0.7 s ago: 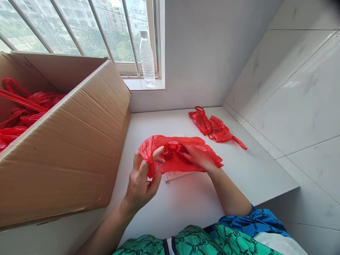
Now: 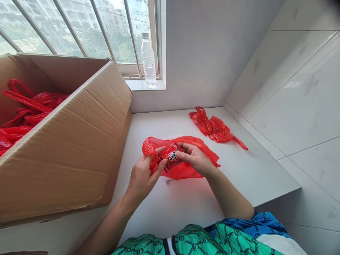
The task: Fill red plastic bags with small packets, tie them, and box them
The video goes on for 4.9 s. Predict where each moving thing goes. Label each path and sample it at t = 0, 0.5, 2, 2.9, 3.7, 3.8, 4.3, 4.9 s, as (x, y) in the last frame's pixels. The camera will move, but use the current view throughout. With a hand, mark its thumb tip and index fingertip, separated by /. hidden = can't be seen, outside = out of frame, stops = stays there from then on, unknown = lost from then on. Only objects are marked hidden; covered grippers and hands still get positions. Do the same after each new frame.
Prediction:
red plastic bag: (181, 159) (183, 160) (183, 154) (164, 159) (159, 157) (159, 153) (165, 164) (166, 165)
red packet with black and white print: (170, 156) (174, 161) (184, 149) hidden hidden hidden hidden hidden
left hand: (165, 161)/(164, 150) (168, 162)/(169, 153) (151, 160)/(150, 156) (133, 112)/(127, 97) (103, 113)/(96, 96) (108, 111)/(99, 97) (162, 130)/(168, 122) (173, 140)/(175, 126)
right hand: (176, 153)/(170, 149) (173, 154)/(171, 151) (221, 167)/(227, 158) (215, 104)/(207, 101) (203, 150)/(211, 162) (218, 121)/(217, 134) (167, 139)/(164, 120) (171, 127)/(163, 135)

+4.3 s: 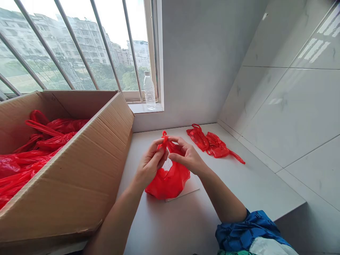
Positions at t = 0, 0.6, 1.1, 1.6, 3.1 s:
red plastic bag: (167, 180) (169, 181) (171, 177) (169, 180) (170, 171)
left hand: (164, 148)/(169, 141) (174, 156)/(175, 144) (170, 150)/(169, 147) (173, 153)/(177, 147) (167, 166)/(166, 160)
right hand: (169, 156)/(165, 139) (171, 145)/(165, 153) (177, 145)/(172, 146) (174, 159)/(172, 160) (166, 174)/(167, 157)

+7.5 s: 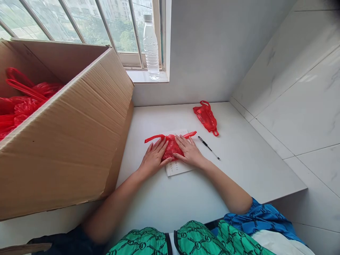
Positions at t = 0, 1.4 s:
left hand: (172, 158)/(169, 140) (164, 145)/(167, 141)

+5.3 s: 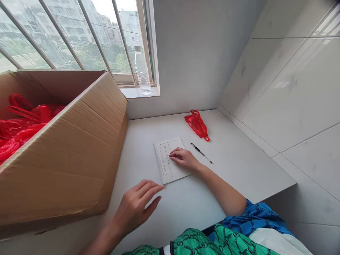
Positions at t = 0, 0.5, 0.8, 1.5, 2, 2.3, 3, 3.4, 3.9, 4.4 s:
red plastic bag: (197, 125) (197, 125) (195, 123) (166, 150) (168, 153) (168, 153) (171, 153) (172, 153) (171, 157) (166, 161)
left hand: (157, 194)/(161, 185) (158, 167)/(160, 158) (158, 166)/(160, 157) (151, 160)/(150, 153) (166, 161)/(169, 159) (166, 163)/(167, 164) (155, 155)/(159, 148) (153, 150)/(153, 150) (158, 164)/(162, 162) (150, 173)/(147, 172)
right hand: (172, 158)/(169, 158) (196, 136)/(194, 138) (201, 125)/(204, 123) (183, 152)/(177, 147) (174, 162)/(177, 160) (176, 158)/(178, 163) (188, 158)/(189, 156) (192, 150)/(193, 153) (178, 169)/(178, 169) (174, 164)/(174, 156)

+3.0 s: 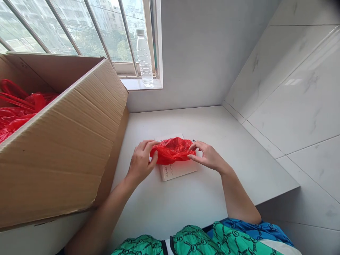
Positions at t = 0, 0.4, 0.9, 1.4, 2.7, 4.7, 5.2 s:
red plastic bag: (173, 150) (174, 151) (174, 156) (168, 159) (167, 158) (170, 160) (166, 159)
left hand: (156, 151)/(161, 145) (154, 146)/(154, 146) (160, 162)/(164, 160) (151, 173)/(148, 171) (148, 170)/(140, 150) (151, 173)/(145, 155) (151, 174)/(144, 155)
right hand: (190, 156)/(192, 154) (195, 147)/(196, 151) (180, 168)/(180, 168) (176, 162)/(176, 153) (159, 167)/(156, 154) (173, 156)/(174, 158) (166, 160)/(159, 155)

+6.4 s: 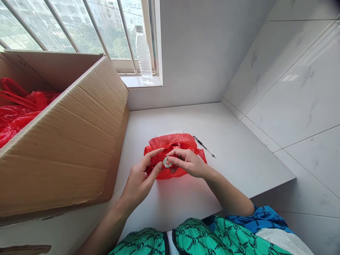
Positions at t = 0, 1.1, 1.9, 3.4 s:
red packet with gold print: hidden (173, 152) (167, 164) (165, 159)
left hand: (162, 163)/(162, 151) (157, 164)/(155, 146) (160, 163)/(158, 148) (162, 165)/(158, 150)
right hand: (169, 159)/(165, 163) (178, 157)/(175, 153) (171, 160)/(172, 164) (172, 166)/(173, 171)

